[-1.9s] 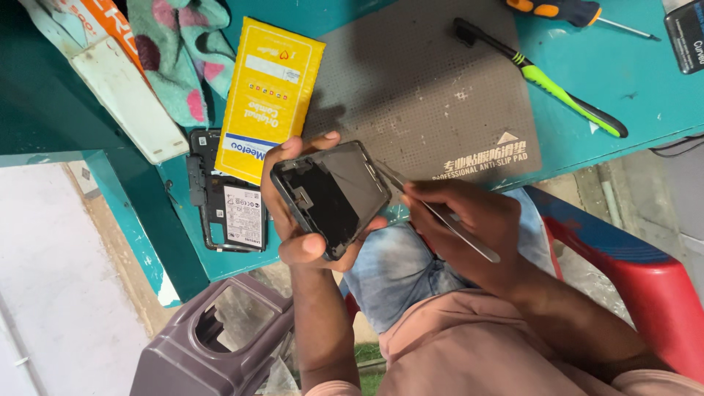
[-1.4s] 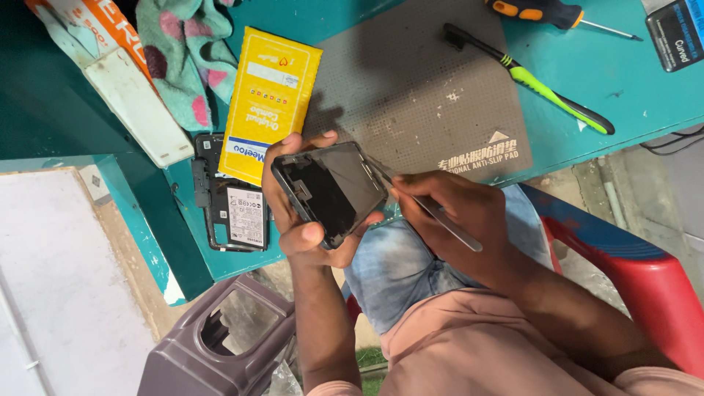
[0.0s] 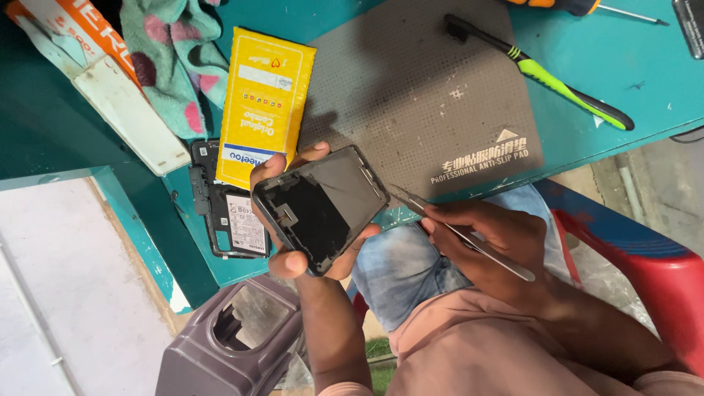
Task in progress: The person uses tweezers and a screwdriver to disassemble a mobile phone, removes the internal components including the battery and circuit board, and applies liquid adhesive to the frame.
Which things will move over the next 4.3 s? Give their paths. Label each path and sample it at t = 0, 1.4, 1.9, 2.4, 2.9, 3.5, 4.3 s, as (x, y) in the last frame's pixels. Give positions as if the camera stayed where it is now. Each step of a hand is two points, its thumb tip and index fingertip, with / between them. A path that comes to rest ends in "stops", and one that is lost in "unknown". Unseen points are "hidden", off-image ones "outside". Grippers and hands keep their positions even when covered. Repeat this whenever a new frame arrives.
opened phone frame with circuit board: (320, 207) (322, 208) (323, 204) (319, 208) (319, 209) (310, 208) (257, 224)
metal tweezers: (462, 233) (455, 238) (452, 226) (440, 221) (415, 201) (427, 176) (399, 117)
green and black toothbrush: (539, 74) (539, 74) (539, 74) (539, 74) (539, 74) (539, 74) (541, 39)
left hand: (315, 262)/(274, 162) (330, 258)/(277, 167) (322, 255)/(275, 157) (343, 253)/(269, 164) (380, 235)/(278, 200) (316, 256)/(256, 167) (277, 275)/(160, 197)
right hand: (428, 225)/(433, 203) (422, 225)/(425, 208) (421, 219)/(426, 209) (406, 208)/(413, 198) (384, 190)/(393, 177) (409, 162)/(396, 141) (498, 69)/(507, 40)

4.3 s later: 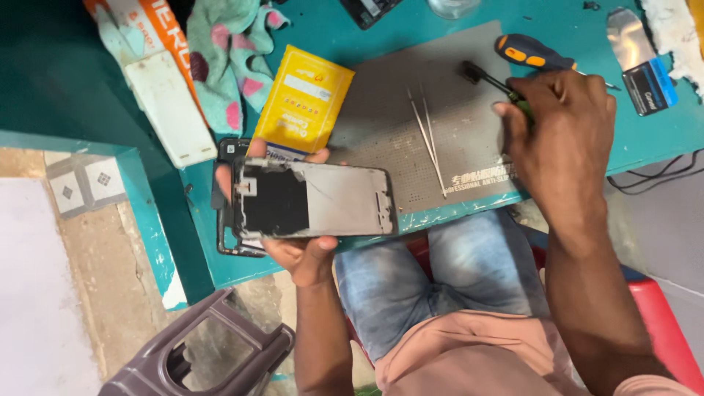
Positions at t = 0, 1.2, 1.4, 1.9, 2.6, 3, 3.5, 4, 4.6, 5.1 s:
opened phone frame with circuit board: (313, 200) (340, 186) (343, 184) (339, 184) (345, 184) (350, 182) (335, 181) (332, 179) (366, 134) (355, 150)
green and black toothbrush: (521, 105) (458, 211) (458, 215) (442, 226) (477, 154) (487, 153) (521, 117) (519, 105) stops
left hand: (335, 240)/(221, 170) (307, 198)/(320, 129) (309, 199)/(322, 129) (310, 198)/(318, 128) (314, 197)/(327, 124) (320, 199)/(343, 123) (296, 186)/(307, 124) (300, 168)/(311, 128) (356, 161)/(288, 137) (366, 180)/(348, 150)
right hand: (504, 110)/(513, 90) (421, 237)/(405, 228) (419, 243)/(405, 237) (407, 252)/(379, 248) (436, 177)/(413, 172) (442, 170)/(428, 157) (468, 152)/(473, 114) (390, 231)/(379, 202) (422, 201)/(411, 186) (430, 188)/(420, 167)

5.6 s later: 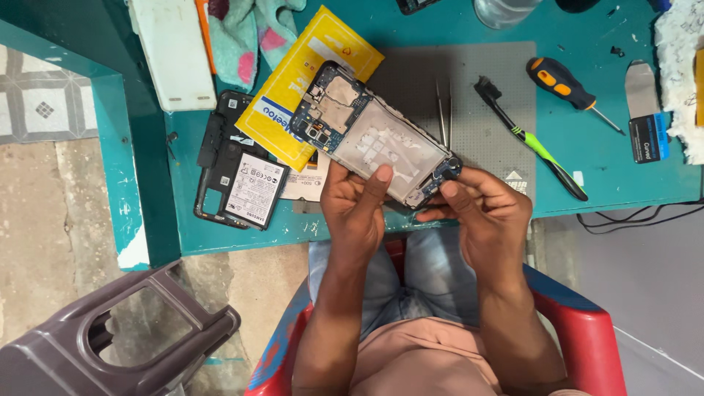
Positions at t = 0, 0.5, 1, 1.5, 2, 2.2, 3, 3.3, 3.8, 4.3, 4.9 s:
opened phone frame with circuit board: (376, 135) (372, 132) (373, 132) (365, 132) (369, 128) (368, 125) (363, 122) (367, 121) (360, 120) (365, 122) (368, 123)
left hand: (384, 172)/(368, 136) (384, 169)/(366, 134) (386, 172)/(369, 137) (411, 185)/(366, 135) (420, 189)/(370, 135) (417, 186)/(365, 129) (414, 181)/(362, 124) (416, 186)/(358, 120) (408, 182)/(359, 123) (411, 187)/(360, 125) (413, 187)/(363, 127)
right hand: (450, 182)/(439, 168) (449, 180)/(462, 168) (448, 173)/(457, 154) (442, 180)/(450, 162) (440, 171)/(447, 160) (438, 171)/(447, 160) (444, 169)/(444, 161) (442, 167)/(445, 161) (444, 167)/(440, 160) (435, 170)/(446, 162) (435, 167)/(447, 162)

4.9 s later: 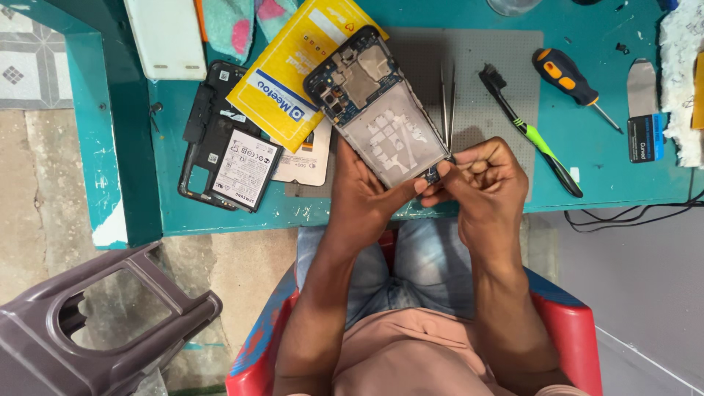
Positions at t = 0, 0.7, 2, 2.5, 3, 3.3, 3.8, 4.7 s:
opened phone frame with circuit board: (378, 110) (371, 109) (371, 109) (377, 111) (376, 113) (376, 113) (376, 114) (423, 125)
left hand: (422, 180)/(373, 114) (418, 178)/(366, 111) (420, 182)/(376, 120) (421, 185)/(380, 125) (404, 176)/(375, 120) (405, 173)/(373, 117) (405, 174)/(378, 124) (422, 169)/(360, 102)
right hand: (446, 161)/(458, 156) (456, 170)/(452, 154) (447, 173)/(456, 161) (447, 171)/(461, 164) (447, 174)/(458, 162) (454, 175)/(459, 159) (448, 178)/(459, 160) (446, 201)/(469, 196)

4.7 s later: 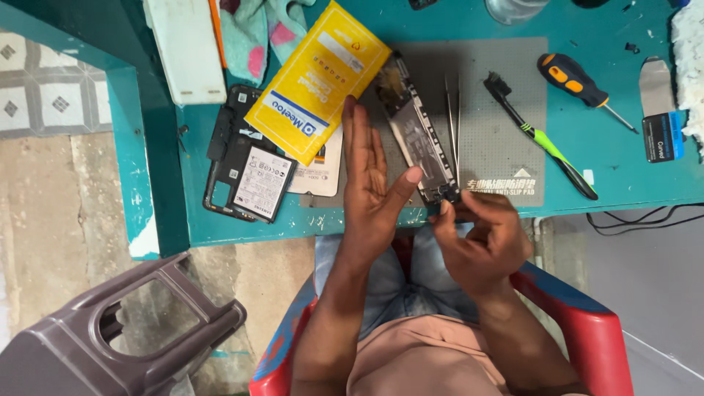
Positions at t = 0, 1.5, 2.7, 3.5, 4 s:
opened phone frame with circuit board: (418, 130) (412, 145) (427, 154) (421, 169) (428, 179)
left hand: (417, 171)/(356, 112) (418, 224)/(415, 68) (401, 168)/(376, 55) (385, 158)/(355, 129) (397, 171)/(361, 145)
right hand: (444, 202)/(466, 196) (410, 224)/(430, 221) (466, 205)/(474, 196) (483, 185)/(487, 177) (476, 188)/(491, 181)

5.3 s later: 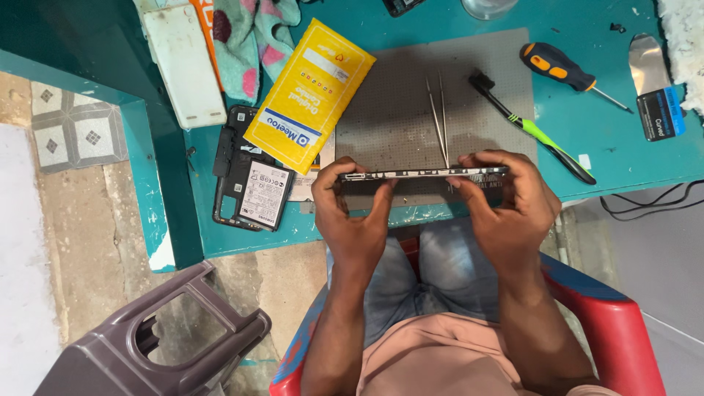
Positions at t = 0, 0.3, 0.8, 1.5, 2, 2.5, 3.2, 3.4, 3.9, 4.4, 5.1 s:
opened phone frame with circuit board: (422, 176) (424, 179) (430, 172) (408, 166) (396, 169) (394, 160) (392, 158) (393, 157) (390, 161) (371, 151) (357, 147)
metal tweezers: (439, 125) (439, 125) (439, 125) (439, 125) (439, 125) (439, 125) (456, 134) (460, 134) (497, 152) (508, 151) (475, 161)
left hand: (391, 183)/(350, 164) (393, 181)/(352, 165) (403, 180)/(354, 168) (402, 169)/(359, 104) (403, 253)/(377, 96) (414, 239)/(384, 91) (408, 242)/(376, 96) (409, 240)/(375, 94) (412, 239)/(378, 101) (426, 203)/(355, 124) (397, 199)/(280, 122)
right hand: (458, 176)/(481, 155) (465, 171)/(485, 163) (468, 156)/(488, 156) (421, 204)/(448, 203) (387, 220)/(423, 205) (391, 227)/(410, 196) (453, 155)/(467, 137) (465, 153)/(481, 144) (505, 174)/(515, 158) (521, 160)/(526, 144) (479, 179)/(469, 166)

